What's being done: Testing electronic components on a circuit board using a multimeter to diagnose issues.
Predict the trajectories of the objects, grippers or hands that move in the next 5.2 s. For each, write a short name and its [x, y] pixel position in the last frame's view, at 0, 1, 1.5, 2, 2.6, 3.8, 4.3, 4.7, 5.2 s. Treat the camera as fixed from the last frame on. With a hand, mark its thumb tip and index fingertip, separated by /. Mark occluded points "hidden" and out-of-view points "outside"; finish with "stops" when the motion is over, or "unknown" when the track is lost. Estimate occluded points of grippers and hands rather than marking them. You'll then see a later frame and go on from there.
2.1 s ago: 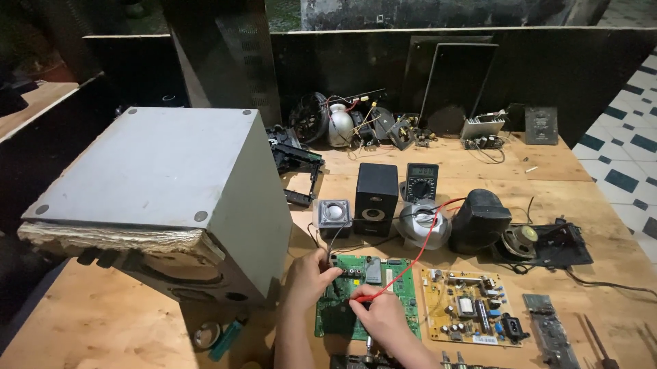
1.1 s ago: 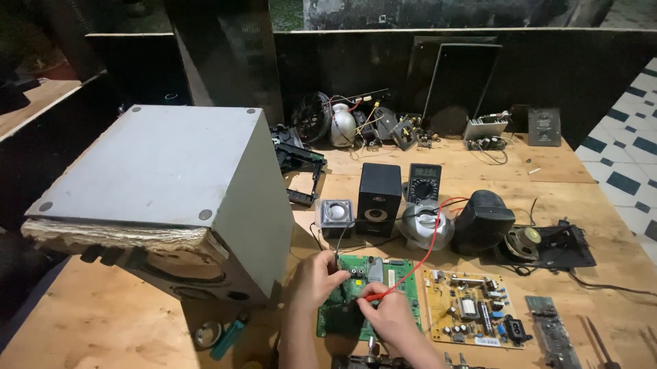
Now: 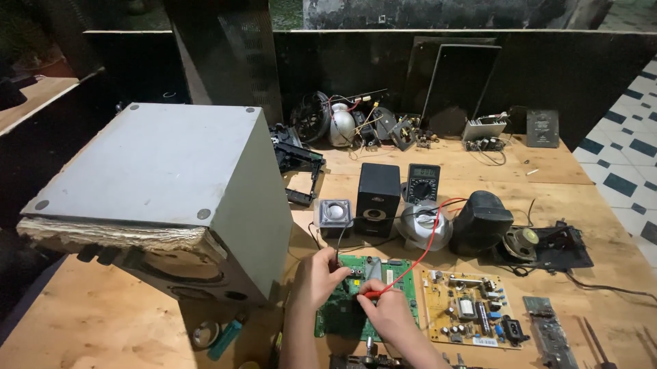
red multimeter probe: [374, 293] [374, 293] [372, 296] [357, 291] [378, 292] [359, 295] [354, 287] stops
black multimeter probe: [337, 259] [337, 259] [340, 260] [340, 261] [328, 252] [313, 265] stops
left hand: [348, 270]/[330, 274] [350, 272]/[332, 275] [352, 272]/[335, 274] [351, 270]/[333, 273] [334, 259]/[334, 258] [323, 265]/[318, 272] stops
right hand: [360, 298]/[358, 297] [362, 296]/[361, 297] [360, 297]/[361, 298] [354, 303]/[354, 301] [359, 297]/[356, 294] [346, 297]/[341, 296] [345, 289]/[339, 286] stops

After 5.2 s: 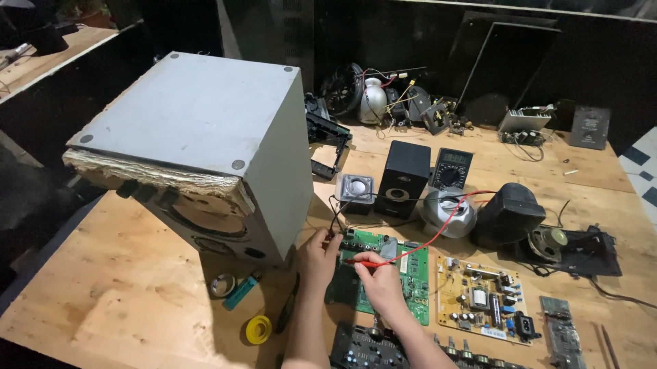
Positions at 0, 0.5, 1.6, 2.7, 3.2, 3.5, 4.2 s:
red multimeter probe: [369, 263] [367, 264] [368, 266] [366, 272] [365, 274] stops
left hand: [339, 236]/[338, 240] [333, 234]/[330, 239] [339, 237]/[335, 242] [339, 241]/[331, 250] [339, 241]/[332, 249] [338, 241]/[330, 250] [341, 246]/[329, 254]
right hand: [358, 266]/[352, 262] [355, 265]/[351, 263] [357, 266]/[351, 264] [352, 274]/[349, 273] [352, 276]/[349, 275] [353, 277]/[349, 278] [353, 280]/[350, 284]

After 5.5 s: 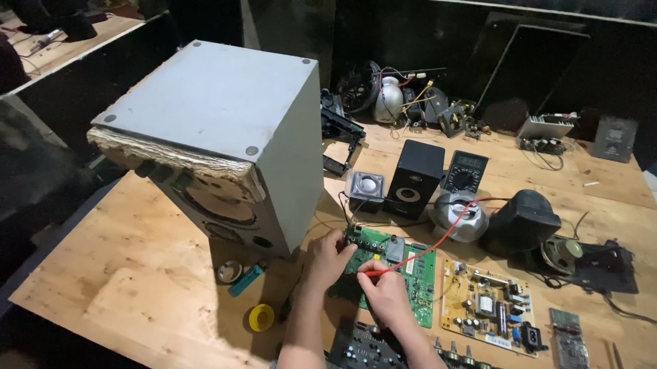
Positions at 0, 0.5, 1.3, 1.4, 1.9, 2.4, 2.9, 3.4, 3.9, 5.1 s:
red multimeter probe: [375, 273] [374, 274] [372, 275] [372, 276] [372, 278] [383, 270] [410, 260] [372, 274] stops
black multimeter probe: [345, 240] [345, 242] [343, 242] [343, 244] [344, 245] [327, 238] [330, 239] [332, 251] [334, 246] [334, 245]
left hand: [353, 246]/[341, 252] [354, 248]/[338, 254] [352, 251]/[338, 256] [353, 252]/[337, 256] [350, 256]/[341, 258] [336, 241]/[332, 246] [341, 248]/[337, 254] [343, 257]/[334, 261] stops
right hand: [361, 276]/[358, 278] [361, 277]/[358, 279] [359, 280]/[359, 283] [358, 281]/[356, 283] [355, 286]/[357, 287] [375, 268]/[378, 265] [385, 268]/[386, 265] [357, 279]/[358, 278] stops

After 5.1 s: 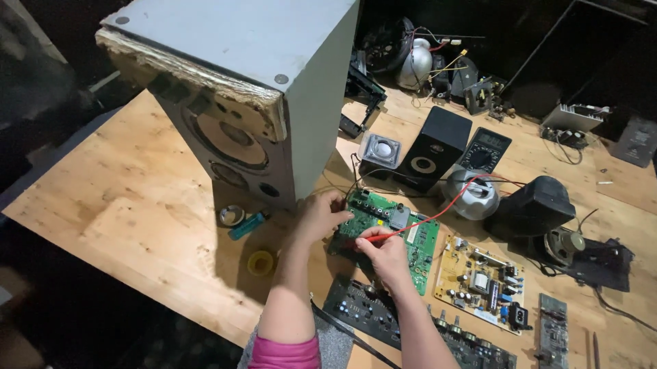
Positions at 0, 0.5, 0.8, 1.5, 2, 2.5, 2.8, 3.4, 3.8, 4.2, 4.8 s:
red multimeter probe: [375, 238] [372, 240] [379, 235] [379, 234] [383, 234] [381, 235] [393, 232] [386, 232] [382, 232] [381, 236] [382, 237]
black multimeter probe: [344, 203] [344, 205] [345, 201] [342, 197] [356, 203] [361, 207] [357, 199] [354, 209] stops
left hand: [349, 215]/[346, 212] [349, 211]/[344, 208] [352, 211]/[346, 209] [351, 206]/[344, 207] [366, 213]/[356, 213] [367, 219]/[356, 217] [364, 208]/[359, 208] [359, 224]/[358, 217] [359, 226]/[359, 217] [359, 226]/[358, 211] [360, 228]/[357, 205]
right hand: [357, 241]/[360, 236] [357, 243]/[359, 236] [363, 234]/[369, 232] [374, 228]/[380, 224] [372, 236]/[373, 231] [367, 239]/[369, 233] [389, 228]/[393, 222] [375, 237]/[378, 231] [366, 245]/[373, 230] [362, 251]/[366, 241] [362, 251]/[366, 245]

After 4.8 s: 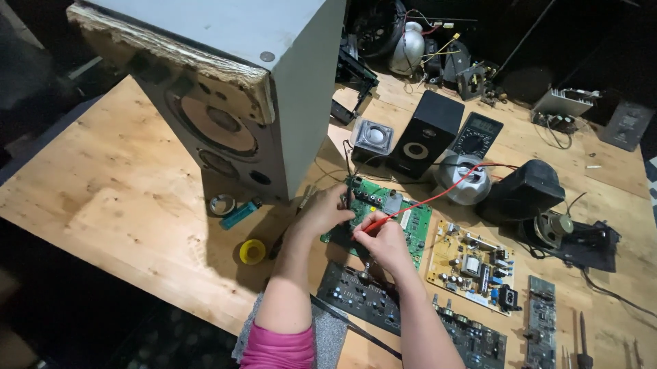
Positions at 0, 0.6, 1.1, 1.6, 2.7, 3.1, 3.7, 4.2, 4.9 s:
red multimeter probe: [375, 224] [382, 223] [378, 225] [379, 223] [381, 221] [379, 223] [405, 231] [399, 230] [382, 233]
black multimeter probe: [348, 198] [355, 201] [358, 204] [360, 205] [362, 207] [360, 208] [371, 200] [360, 216] [357, 222]
left hand: [353, 215]/[350, 192] [362, 218]/[354, 193] [361, 221]/[354, 212] [362, 224]/[353, 215] [364, 226]/[354, 217] [364, 227]/[352, 218] [378, 214]/[375, 204] [365, 232]/[361, 227] [363, 236]/[357, 232]
right hand: [355, 238]/[359, 233] [363, 234]/[365, 229] [359, 238]/[361, 233] [359, 235]/[363, 233] [363, 235]/[367, 232] [361, 237]/[366, 236] [391, 244]/[387, 237] [387, 248]/[382, 240] [371, 246]/[366, 241]

